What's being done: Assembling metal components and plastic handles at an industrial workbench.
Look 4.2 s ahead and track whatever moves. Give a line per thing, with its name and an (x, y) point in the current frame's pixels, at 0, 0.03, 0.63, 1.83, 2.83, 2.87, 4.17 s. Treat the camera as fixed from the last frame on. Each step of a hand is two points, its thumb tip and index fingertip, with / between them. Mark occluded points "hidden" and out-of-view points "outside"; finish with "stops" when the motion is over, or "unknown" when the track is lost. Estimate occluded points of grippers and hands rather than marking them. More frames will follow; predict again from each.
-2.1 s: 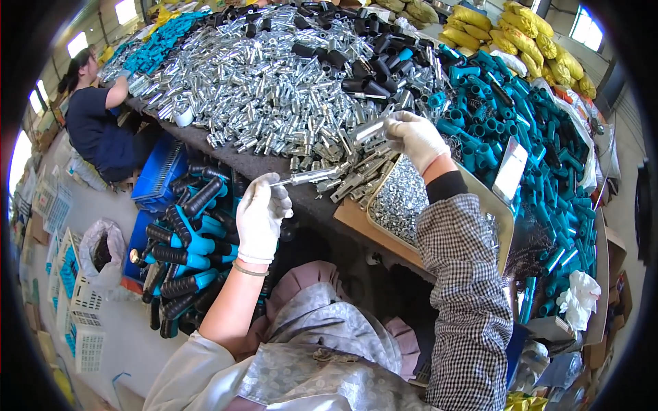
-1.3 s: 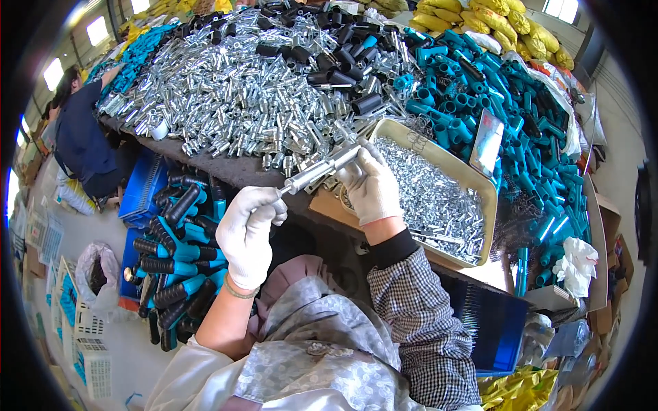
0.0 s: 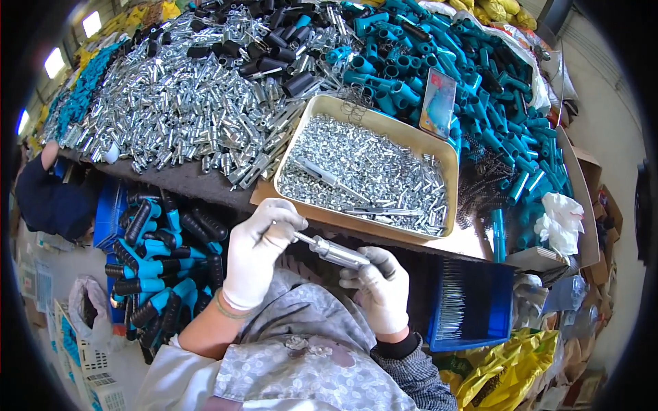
slotted silver metal tube: (347, 257) (345, 256) (303, 240) (326, 275) (329, 299) (328, 299) (329, 306)
short wire spring: hidden hidden (438, 197) (350, 303) (359, 294) (358, 293) (354, 298)
left hand: (298, 229)/(302, 229) (301, 229)/(306, 230) (287, 245)/(278, 209) (320, 262)/(312, 234) (331, 310)/(333, 292) (329, 310)/(330, 291) (330, 316)/(329, 297)
right hand: (363, 265)/(360, 249) (360, 267)/(358, 252) (428, 199)/(441, 193) (357, 279)/(344, 285) (455, 299)/(453, 298) (454, 302)/(452, 301) (438, 226)/(444, 219)

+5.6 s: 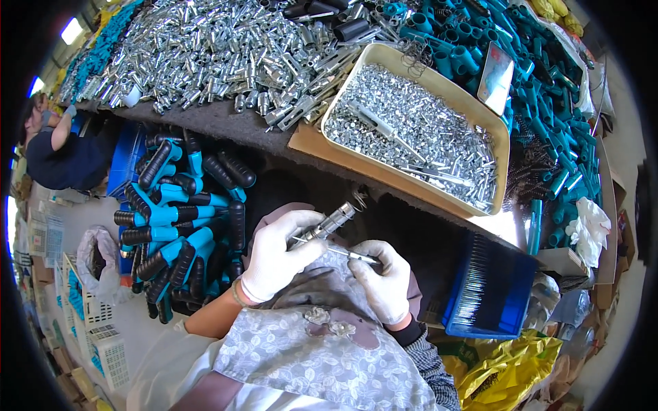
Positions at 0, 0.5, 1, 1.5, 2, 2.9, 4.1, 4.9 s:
slotted silver metal tube: (324, 228) (321, 265) (333, 275) (346, 265) (355, 268) (350, 269) (327, 288) hidden
short wire spring: (358, 200) (366, 257) hidden hidden hidden hidden hidden hidden
thin metal rod: (352, 255) (398, 259) (377, 274) hidden hidden hidden hidden hidden
teal plastic tube: (535, 227) (535, 227) (535, 227) (535, 227) (535, 227) (528, 237) (371, 290) (377, 276)
left hand: (320, 246)/(319, 226) (325, 281)/(325, 257) (332, 291)/(336, 270) (347, 276)/(349, 256) (353, 278)/(356, 263) (346, 281)/(352, 260) (340, 304)/(348, 277) (367, 294)/(380, 261)
right hand: (352, 263)/(355, 253) (422, 259)/(422, 253) (358, 284)/(374, 265) (389, 286)/(395, 260) (394, 296)/(392, 269) (522, 239)/(524, 235) (372, 302)/(379, 279) (453, 163)/(463, 170)

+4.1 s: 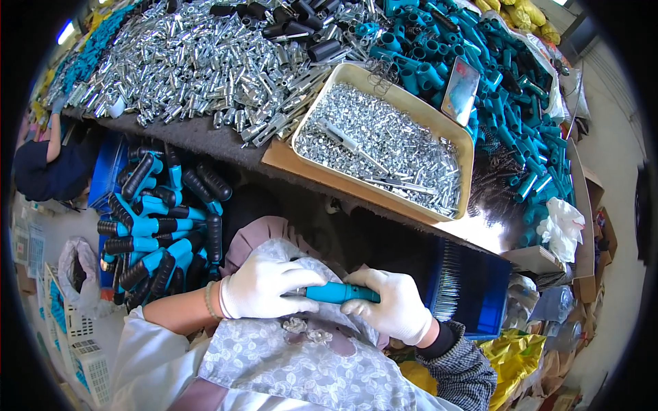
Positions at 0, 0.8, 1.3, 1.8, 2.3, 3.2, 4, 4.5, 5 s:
teal plastic tube: (341, 294) (345, 280) (333, 267) (319, 270) (319, 280) (327, 264) (318, 256) (326, 250) (318, 239)
left hand: (312, 309)/(318, 282) (338, 298)/(348, 265) (325, 289)/(330, 256) (320, 286)/(324, 256) (318, 299)/(325, 271) (313, 280)/(322, 250) (306, 271)/(319, 219) (314, 273)/(320, 236) (311, 262)/(312, 232)
right hand: (344, 305)/(349, 284) (417, 172)/(427, 178) (430, 174)/(435, 174) (336, 265)/(341, 255) (327, 291)/(338, 270) (386, 144)/(388, 144) (325, 267)/(329, 252) (382, 171)/(384, 169) (412, 147)/(408, 142)

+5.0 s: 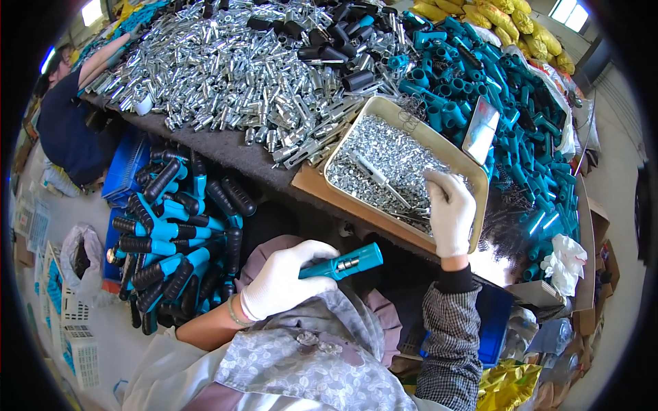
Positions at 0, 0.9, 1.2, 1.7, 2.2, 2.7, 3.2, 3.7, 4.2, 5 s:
slotted silver metal tube: hidden (280, 268) (263, 276) (291, 298) (310, 324) hidden hidden hidden hidden hidden
teal plastic tube: (343, 264) (303, 220) (285, 223) (333, 266) (347, 303) (358, 301) (356, 298) (346, 284) (343, 272) (342, 276)
black grip sleeve: (358, 80) (358, 80) (360, 84) (380, 234) (378, 288) (379, 301) (368, 295) (370, 282) (368, 268) (367, 271)
long dark coil spring: hidden hidden hidden hidden hidden hidden (485, 241) (408, 283) (404, 262) (402, 264)
left hand: (331, 284)/(335, 255) (292, 244)/(300, 223) (270, 240)/(290, 223) (314, 277)/(327, 264) (346, 305)/(353, 292) (372, 315)/(365, 292) (370, 309)/(366, 292) (366, 305)/(369, 269) (368, 294)/(369, 253) (367, 299)/(366, 256)
right hand: (432, 184)/(429, 178) (292, 233)/(312, 208) (364, 81)/(358, 76) (388, 243)/(391, 213) (397, 294)/(389, 276) (421, 304)/(406, 312) (479, 243)/(486, 237) (416, 286)/(415, 276) (507, 140)/(503, 136) (484, 130)/(489, 133)

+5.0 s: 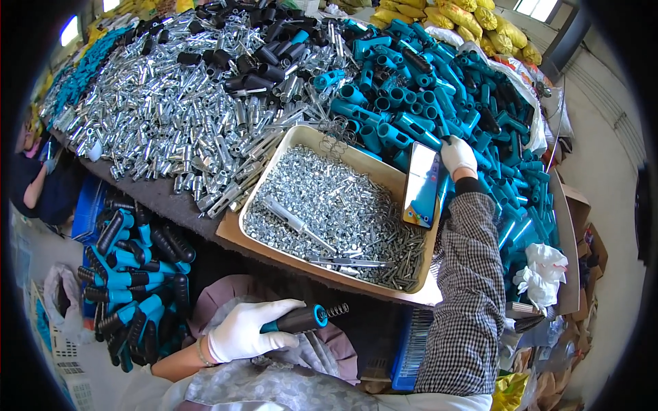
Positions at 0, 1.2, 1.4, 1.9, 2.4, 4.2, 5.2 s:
slotted silver metal tube: hidden hidden hidden hidden hidden (240, 284) (255, 309)
teal plastic tube: (272, 327) (238, 337) (236, 339) (217, 357) (228, 350) (262, 315) (274, 326)
black grip sleeve: (298, 321) (265, 333) (263, 336) (258, 363) (256, 354) (279, 344) hidden
long dark coil spring: (336, 310) (299, 329) hidden hidden hidden hidden hidden
teal pistol-grip handle: (446, 145) (353, 315) (332, 328) (328, 346) (316, 365) (298, 370) (335, 354)
silver metal nozzle: hidden hidden hidden hidden hidden (189, 182) (231, 283)
left hand: (300, 349)/(298, 304) (266, 358)/(265, 317) (259, 356)/(260, 319) (244, 374)/(264, 356) (239, 353)/(240, 332) (199, 201)/(194, 192) (232, 291)/(233, 280)
right hand: (440, 139)/(447, 142) (357, 334)/(378, 301) (335, 350)/(349, 306) (308, 374)/(278, 374) (339, 324)/(329, 298) (260, 331)/(258, 317) (259, 333)/(266, 304)

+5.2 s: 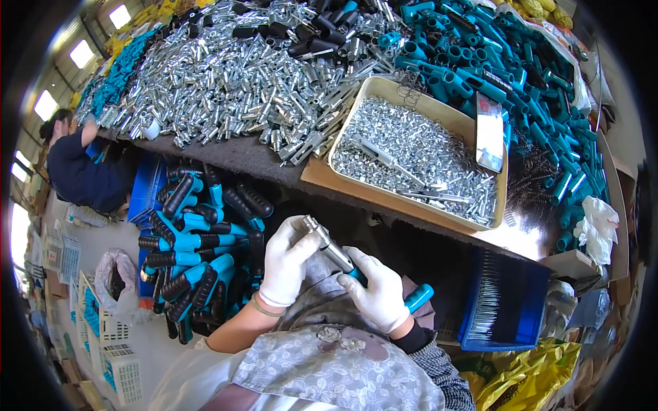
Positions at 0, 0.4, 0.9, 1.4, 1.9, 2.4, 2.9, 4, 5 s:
slotted silver metal tube: (337, 256) (349, 271) (357, 281) (352, 276) (353, 280) (351, 278) (444, 256) hidden hidden
teal plastic tube: (356, 273) (367, 287) (378, 290) (380, 289) (380, 291) (376, 291) (409, 270) hidden hidden
teal pistol-grip handle: (417, 299) (398, 329) (420, 313) (439, 297) (441, 294) (443, 295) (317, 292) (346, 283) (362, 261)
silver metal nozzle: (315, 228) (329, 247) (343, 271) (325, 259) (329, 272) (325, 268) (470, 245) hidden hidden
left hand: (316, 236)/(316, 226) (331, 265)/(335, 231) (322, 275)/(341, 272) (330, 266)/(334, 250) (331, 289)/(340, 279) (330, 275)/(335, 263) (316, 311)/(335, 270) (349, 281)/(350, 260) (362, 270)/(355, 250)
right hand: (340, 282)/(348, 250) (360, 291)/(344, 274) (364, 293)/(357, 284) (360, 294)/(361, 273) (360, 294)/(362, 272) (360, 295)/(362, 273) (478, 247)/(457, 245) (359, 238)/(357, 231) (365, 244)/(364, 234)

